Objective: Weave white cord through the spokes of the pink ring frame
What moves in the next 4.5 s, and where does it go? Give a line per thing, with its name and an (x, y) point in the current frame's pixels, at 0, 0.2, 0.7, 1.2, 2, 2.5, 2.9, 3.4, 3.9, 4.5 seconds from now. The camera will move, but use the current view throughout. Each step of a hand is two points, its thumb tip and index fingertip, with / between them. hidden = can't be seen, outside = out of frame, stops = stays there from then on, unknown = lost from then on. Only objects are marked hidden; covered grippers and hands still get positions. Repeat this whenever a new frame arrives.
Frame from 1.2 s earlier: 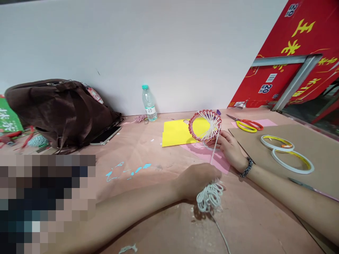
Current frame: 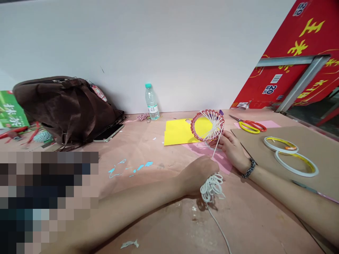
pink woven ring frame: (208, 126) (208, 125) (207, 125) (208, 124) (218, 119) (212, 122) (191, 124) (183, 121) (190, 125) (195, 127)
long white cord: (212, 187) (208, 169) (211, 201) (205, 170) (186, 158) (192, 189) (192, 189) (192, 189) (192, 191) (190, 194)
left hand: (224, 184)/(217, 178) (214, 170)/(209, 158) (228, 189)/(221, 190) (217, 175)/(217, 169) (205, 155)/(200, 156) (195, 146)/(197, 142) (189, 138)/(190, 135) (185, 135)/(186, 133) (189, 138)/(189, 138) (192, 143)/(191, 140)
right hand: (217, 135)/(216, 136) (218, 135)/(216, 136) (216, 135)/(215, 134) (217, 134)/(219, 131) (226, 130)/(227, 129) (223, 132)/(223, 129) (221, 143)/(222, 136) unknown

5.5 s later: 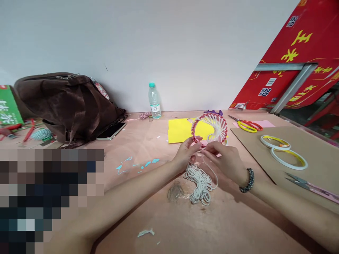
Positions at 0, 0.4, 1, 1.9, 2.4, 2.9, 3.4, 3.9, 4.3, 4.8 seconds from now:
pink woven ring frame: (209, 130) (205, 129) (204, 127) (207, 130) (202, 124) (191, 120) (194, 122) (195, 123) (202, 128) (203, 129)
long white cord: (200, 185) (200, 185) (200, 185) (199, 185) (197, 181) (194, 173) (190, 181) stops
left hand: (203, 142)/(201, 139) (201, 140)/(199, 140) (204, 145)/(202, 143) (203, 144)/(201, 147) (198, 140)/(199, 142) (189, 132)/(190, 136) (190, 135)/(193, 137) (193, 136)/(194, 137) (200, 143)/(197, 140) (200, 145)/(198, 140)
right hand: (205, 151)/(205, 152) (209, 150)/(204, 148) (208, 148)/(206, 148) (213, 147)/(209, 149) (242, 151)/(235, 152) (287, 175)/(293, 178) outside outside (202, 147)/(204, 151) (204, 149)/(209, 154)

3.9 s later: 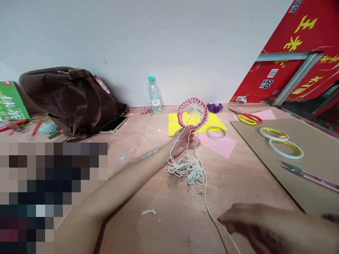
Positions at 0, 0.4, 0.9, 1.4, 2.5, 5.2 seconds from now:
pink woven ring frame: (193, 114) (199, 120) (200, 121) (199, 120) hidden (195, 115)
long white cord: (189, 169) (188, 172) (188, 171) (191, 167) (192, 166) (191, 160)
left hand: (191, 127)/(192, 129) (197, 134)/(195, 131) stops
right hand: outside/(232, 233) (199, 138)/(201, 142) (201, 140)/(206, 144) (206, 137)/(203, 133) (220, 125)/(218, 126) (211, 131)/(208, 125)

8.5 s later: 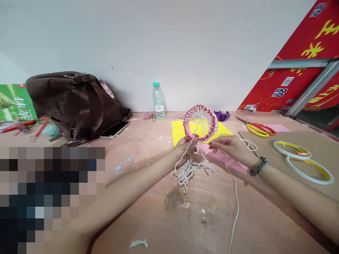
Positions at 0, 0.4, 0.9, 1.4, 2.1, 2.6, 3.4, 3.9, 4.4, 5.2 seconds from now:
long white cord: (197, 164) (195, 163) (224, 147) (227, 146) (224, 150) (234, 146) (235, 146) (244, 145) (238, 144) (240, 144)
right hand: (212, 142)/(212, 148) (219, 141)/(216, 133) (238, 131)/(239, 121) (238, 131)/(235, 129) (216, 140)/(214, 143) (257, 128)/(256, 130) (253, 129)/(251, 133) (206, 148)/(203, 153) (252, 126)/(253, 120) (262, 126)/(259, 125)

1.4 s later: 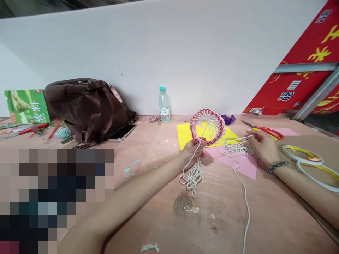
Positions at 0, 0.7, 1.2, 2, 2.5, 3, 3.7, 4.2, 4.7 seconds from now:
long white cord: (234, 149) (232, 153) (241, 149) (242, 149) (254, 148) (245, 147) (247, 148) (254, 150) (254, 150)
right hand: (246, 134)/(243, 132) (224, 143)/(222, 146) (265, 131)/(264, 133) (261, 132)/(259, 136) (215, 150)/(212, 156) (260, 129)/(261, 123) (271, 129)/(267, 129) (223, 145)/(221, 152) unknown

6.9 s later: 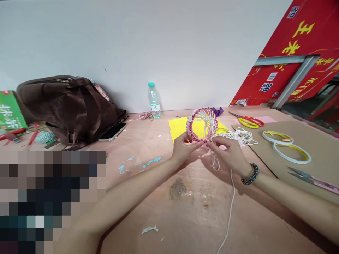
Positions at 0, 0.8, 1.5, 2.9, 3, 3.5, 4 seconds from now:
pink woven ring frame: (202, 126) (210, 131) (212, 146) (210, 149) (209, 152) (208, 157) (207, 156)
left hand: (204, 142)/(198, 137) (206, 144)/(200, 137) (210, 148)/(207, 147) (206, 141)/(201, 144) stops
right hand: (208, 144)/(209, 148) (210, 149)/(214, 151) (213, 147)/(223, 156) (219, 148)/(215, 150) (219, 147)/(215, 149) (221, 149)/(221, 155) (222, 150)/(224, 158)

